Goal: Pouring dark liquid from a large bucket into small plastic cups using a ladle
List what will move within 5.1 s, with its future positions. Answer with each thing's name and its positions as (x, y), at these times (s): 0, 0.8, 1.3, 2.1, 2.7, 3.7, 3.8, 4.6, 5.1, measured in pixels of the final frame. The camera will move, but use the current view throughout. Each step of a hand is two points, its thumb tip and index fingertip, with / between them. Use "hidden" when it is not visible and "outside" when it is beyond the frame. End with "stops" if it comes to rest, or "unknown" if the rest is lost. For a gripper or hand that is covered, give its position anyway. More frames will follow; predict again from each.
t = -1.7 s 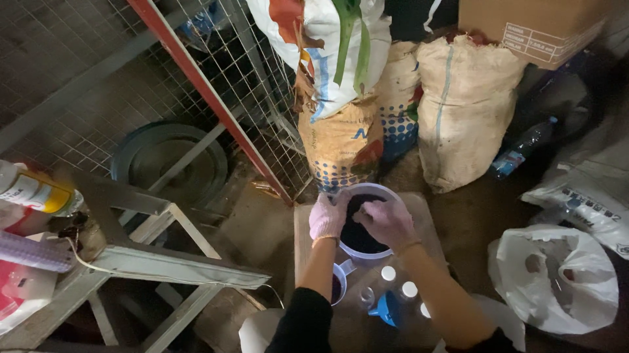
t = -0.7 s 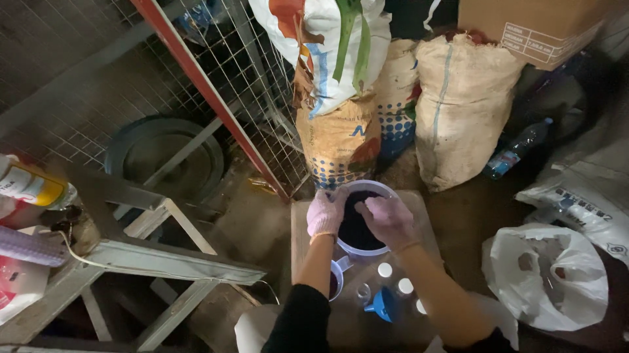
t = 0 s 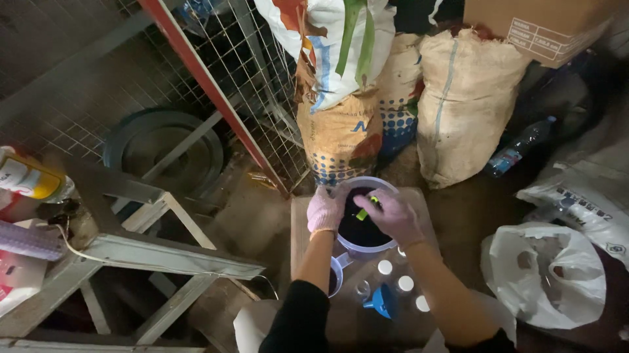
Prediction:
right hand: (352, 202)/(366, 205) (361, 196)/(372, 200) (364, 192)/(376, 201) (357, 201)/(369, 201) (360, 202)/(360, 198) (359, 190)/(371, 200) (360, 190)/(369, 200) (364, 186)/(368, 183) (359, 196)/(367, 194)

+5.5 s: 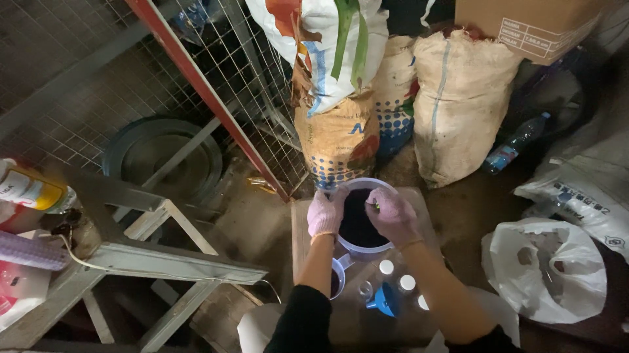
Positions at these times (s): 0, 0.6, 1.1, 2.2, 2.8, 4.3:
right hand: (364, 191)/(371, 197) (365, 202)/(374, 202) (367, 195)/(374, 197) (363, 194)/(368, 192) (358, 202)/(360, 193) (358, 196)/(364, 192)

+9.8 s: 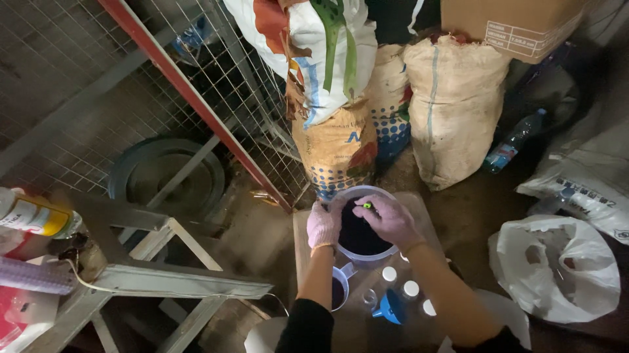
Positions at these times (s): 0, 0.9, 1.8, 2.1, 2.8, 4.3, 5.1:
left hand: (345, 196)/(331, 210) (344, 198)/(330, 211) (343, 198)/(332, 211) (344, 197)/(331, 212) (343, 198)/(331, 212) (335, 217)/(325, 226) (343, 212)/(322, 202)
right hand: (353, 207)/(355, 201) (357, 207)/(360, 203) (354, 208)/(358, 203) (353, 211)/(357, 205) (350, 212)/(351, 205) (353, 215)/(366, 213) (354, 211)/(362, 208)

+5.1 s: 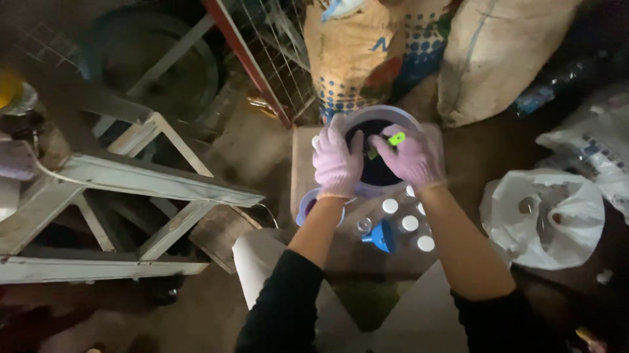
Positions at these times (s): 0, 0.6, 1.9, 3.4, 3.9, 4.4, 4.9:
green plastic ladle: (387, 144) (387, 137) (389, 146) (388, 143) (399, 147) (407, 144) (425, 138)
left hand: (359, 134)/(336, 118) (365, 134)/(344, 127) (356, 143)/(343, 123) (354, 142)/(344, 125) (346, 137)/(342, 133) (322, 160)/(321, 154) (297, 200)/(292, 188)
right hand: (372, 135)/(382, 132) (370, 132)/(378, 132) (378, 132)/(390, 131) (375, 138)/(388, 142) (400, 121)/(408, 124) (442, 114)/(442, 116) (484, 99)/(478, 102)

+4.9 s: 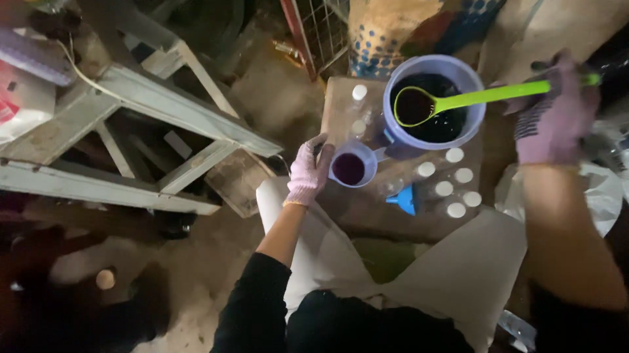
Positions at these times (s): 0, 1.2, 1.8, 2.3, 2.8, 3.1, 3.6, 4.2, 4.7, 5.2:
green plastic ladle: (482, 97) (397, 156) (370, 162) (402, 147) (464, 104) (437, 109) (445, 87) (432, 99) (432, 88) (432, 92)
left hand: (328, 149)/(323, 137) (333, 169)/(329, 159) (335, 169)/(327, 162) (328, 147)/(318, 136) (419, 93)/(398, 74) (435, 79)/(406, 64) (429, 63)/(408, 61) (411, 58)/(395, 66) stops
right hand: (566, 58)/(555, 61) (411, 133)/(408, 150) (375, 190)/(366, 170) (414, 153)/(411, 144) (478, 81)/(488, 93) (429, 18)/(454, 20) (426, 73)/(442, 84) (420, 77)/(432, 94) (420, 77)/(429, 93) (429, 74)/(438, 75)

